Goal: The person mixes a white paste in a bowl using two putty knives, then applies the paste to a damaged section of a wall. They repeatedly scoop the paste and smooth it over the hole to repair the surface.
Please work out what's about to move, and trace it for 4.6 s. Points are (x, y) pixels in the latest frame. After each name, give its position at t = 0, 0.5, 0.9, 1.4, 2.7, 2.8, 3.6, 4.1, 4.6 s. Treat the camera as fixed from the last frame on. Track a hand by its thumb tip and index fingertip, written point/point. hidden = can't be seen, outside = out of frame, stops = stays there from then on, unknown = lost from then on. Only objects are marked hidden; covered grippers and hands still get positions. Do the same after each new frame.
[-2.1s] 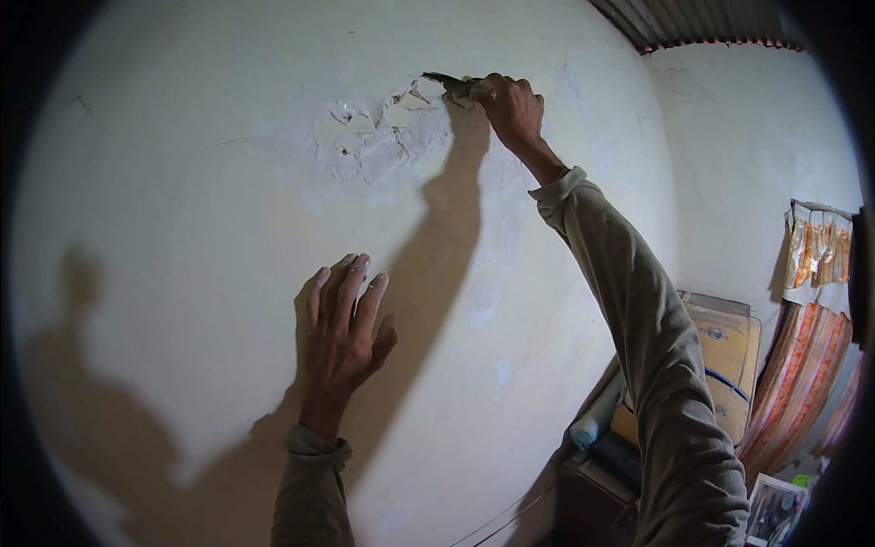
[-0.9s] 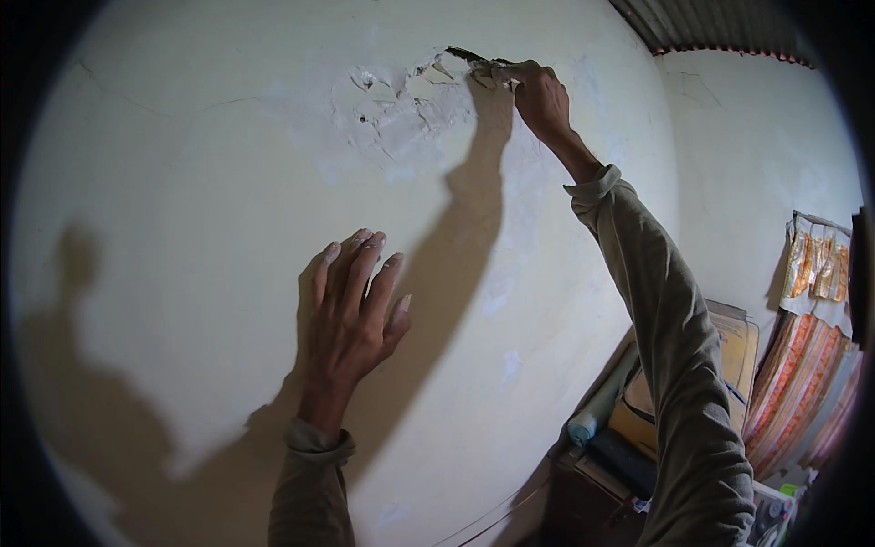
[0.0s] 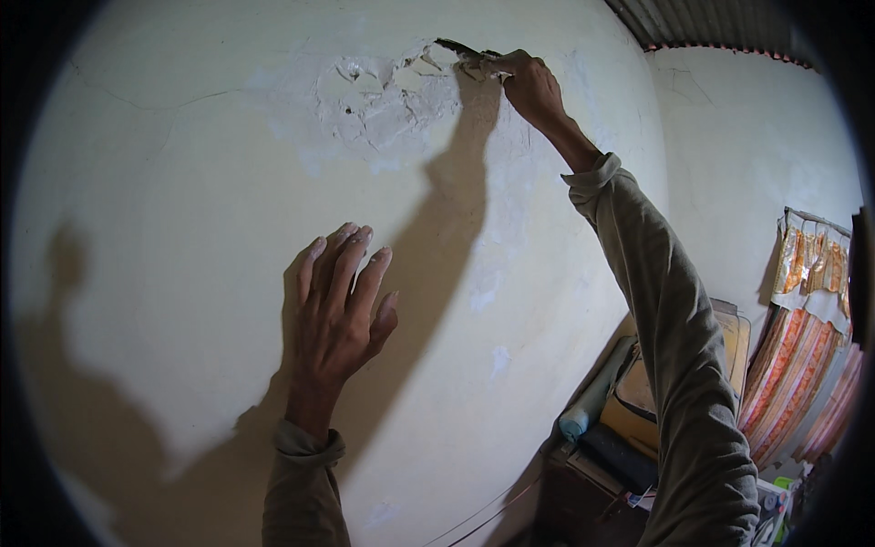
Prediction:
narrow putty knife with black handle: (474, 55) (477, 56) (474, 53) (483, 51) outside outside stops
left hand: (385, 293)/(379, 255) (383, 293)/(376, 255) (381, 293)/(374, 254) (382, 290)/(380, 250) (471, 525)/(470, 508) outside/(481, 537) outside outside outside
right hand: (515, 80)/(490, 62) (522, 78)/(494, 58) (520, 82)/(499, 57) (538, 80)/(520, 51) outside outside outside outside outside

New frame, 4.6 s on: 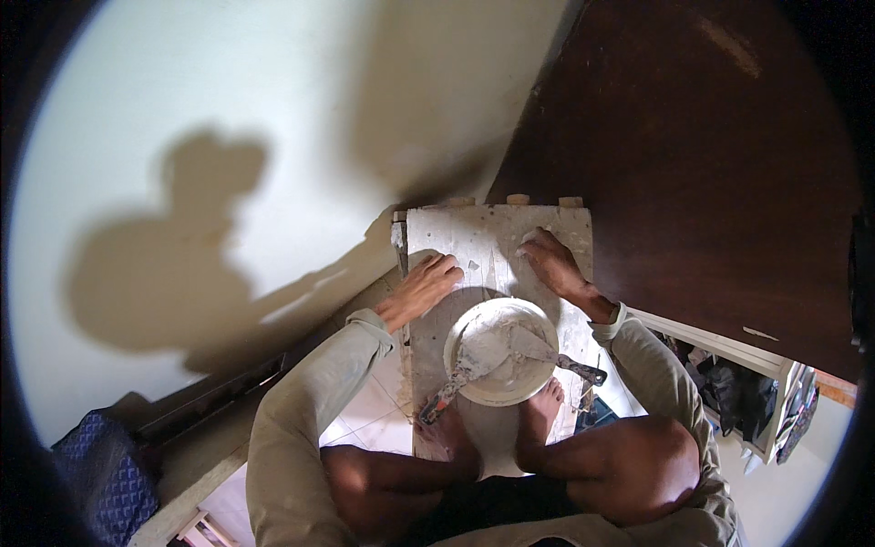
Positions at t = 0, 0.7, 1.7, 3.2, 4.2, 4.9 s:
narrow putty knife with black handle: (555, 357) (555, 357) (541, 388) (508, 374) (510, 364) (497, 348)
wide putty knife with orange-black handle: (458, 377) (458, 377) (463, 374) (467, 376) (479, 370) (480, 362)
left hand: (450, 286)/(454, 277) (460, 282)/(466, 274) (454, 397)/(449, 391) (467, 397)/(456, 388) (480, 389)/(469, 388) (481, 382)/(471, 378)
right hand: (530, 262)/(519, 247) (551, 263)/(546, 243) (584, 498)/(575, 481) (538, 398)/(519, 372) (532, 390)/(532, 383) (522, 369)/(523, 362)

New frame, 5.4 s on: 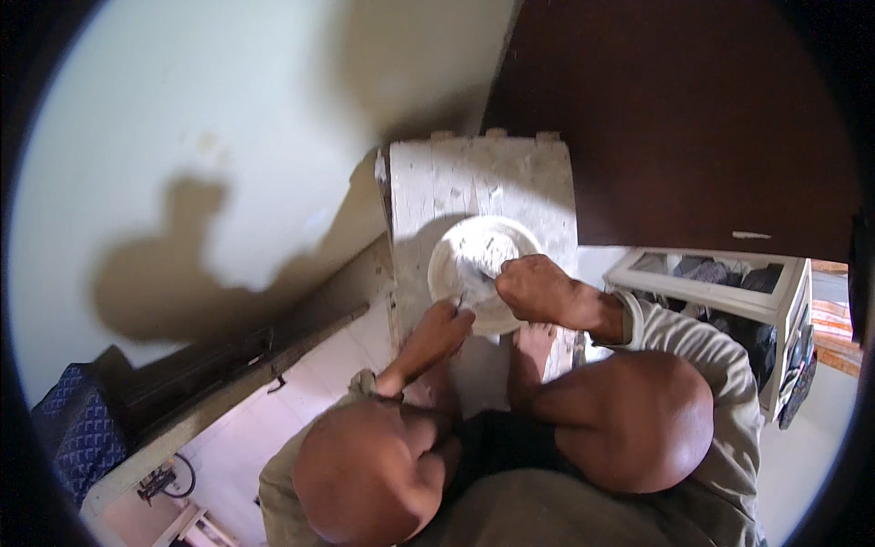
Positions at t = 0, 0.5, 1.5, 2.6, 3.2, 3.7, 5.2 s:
narrow putty knife with black handle: (488, 275) (529, 275) (522, 305) (534, 276) (530, 289) (538, 267) (539, 303)
wide putty knife with orange-black handle: (463, 294) (459, 293) (461, 308) (455, 316) (447, 310) (451, 309) (448, 326)
left hand: (469, 313)/(466, 327) (461, 315)/(455, 314) (440, 351)/(462, 323) (440, 355)/(456, 326) (430, 346)/(426, 321) (434, 339)/(424, 320) (427, 352)/(432, 340)
right hand: (519, 298)/(515, 291) (557, 275)/(543, 265) (564, 326)/(543, 307) (557, 291)/(546, 272) (566, 303)/(557, 287) (574, 282)/(568, 265) (558, 310)/(548, 306)

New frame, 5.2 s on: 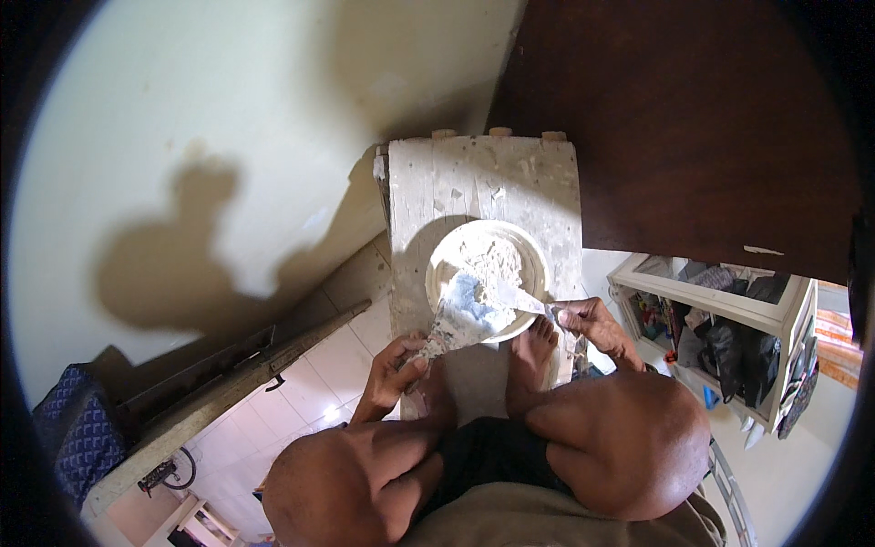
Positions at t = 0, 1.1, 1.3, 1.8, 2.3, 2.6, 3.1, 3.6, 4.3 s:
narrow putty knife with black handle: (539, 308) (551, 307) (538, 325) (528, 322) (554, 300) (531, 308) (512, 286) (474, 266) (398, 260)
wide putty knife with orange-black handle: (444, 332) (442, 322) (441, 320) (449, 331) (418, 333) (406, 313) (474, 285) (498, 265) (547, 262)
left hand: (423, 359)/(428, 346) (426, 352)/(429, 346) (428, 351)/(432, 342) (437, 357)/(434, 344) (398, 373)/(393, 359) (400, 352)/(395, 333) (467, 321)/(470, 295) (494, 307)/(494, 306) (405, 284)/(414, 283)
right hand: (558, 316)/(548, 310) (575, 340)/(572, 327) (562, 349)/(558, 332) (550, 348)/(545, 329) (560, 332)/(558, 308) (562, 354)/(554, 342) (531, 324)/(539, 294) (520, 298)/(516, 292) (561, 286)/(553, 274)

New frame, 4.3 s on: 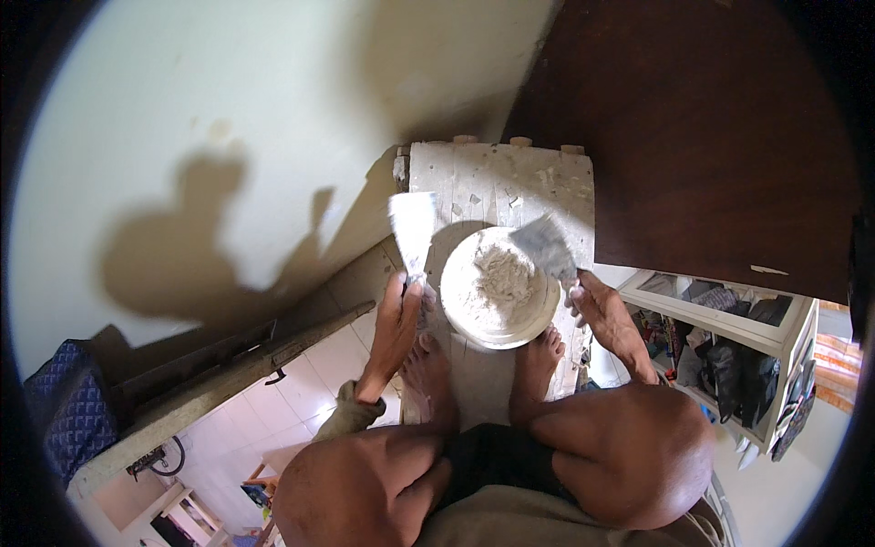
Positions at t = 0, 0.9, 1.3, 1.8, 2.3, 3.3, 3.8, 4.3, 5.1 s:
narrow putty knife with black handle: (414, 260) (429, 242) (430, 239) (428, 241) (429, 239) (439, 235) (437, 245) (437, 257) (428, 276)
wide putty knife with orange-black handle: (561, 271) (527, 294) (521, 286) (511, 276) (491, 284) (520, 261) (545, 265) (556, 333) (516, 327)
left hand: (420, 284)/(428, 284) (446, 268)/(439, 262) (444, 270)/(438, 258) (446, 267)/(438, 260) (445, 270)/(439, 256) (449, 270)/(447, 258) (449, 276)/(451, 264) (460, 286)/(460, 276) (454, 300)/(454, 289)
right hand: (573, 295)/(565, 283) (558, 291)/(538, 283) (555, 293)/(527, 276) (544, 284)/(523, 269) (513, 280)/(502, 274) (547, 280)/(541, 266) (569, 279)/(570, 266) (565, 338)/(569, 344) (526, 316)/(512, 326)

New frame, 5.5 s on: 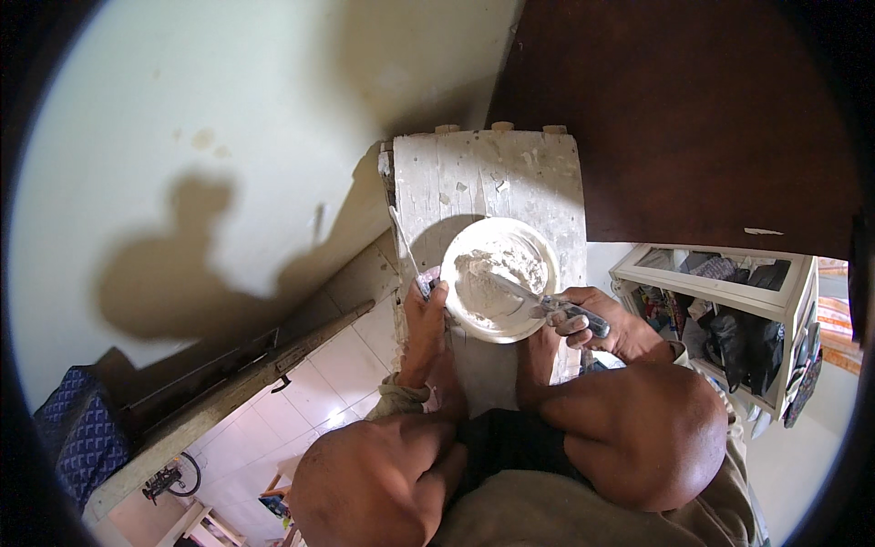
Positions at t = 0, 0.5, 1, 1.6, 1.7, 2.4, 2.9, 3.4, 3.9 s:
narrow putty knife with black handle: (414, 264) (435, 293) (433, 239) (433, 257) stops
wide putty knife with orange-black handle: (539, 301) (532, 255) (523, 290) (534, 288) (537, 270) (534, 254) (534, 259) (542, 289) (545, 268)
white bowl of paste: (499, 279) (510, 270) (511, 272) (517, 266) stops
left hand: (442, 284)/(442, 272) (453, 317)/(442, 314) (455, 255)/(454, 252) (456, 268)/(456, 265) (458, 271)/(458, 268) stops
right hand: (556, 297)/(540, 314) (556, 272)/(564, 265) (549, 312)/(546, 295) (560, 310)/(543, 286) (565, 296)/(546, 269) (560, 277)/(541, 254) (565, 274)/(550, 253) (564, 294)/(551, 280) (564, 272)/(554, 259)

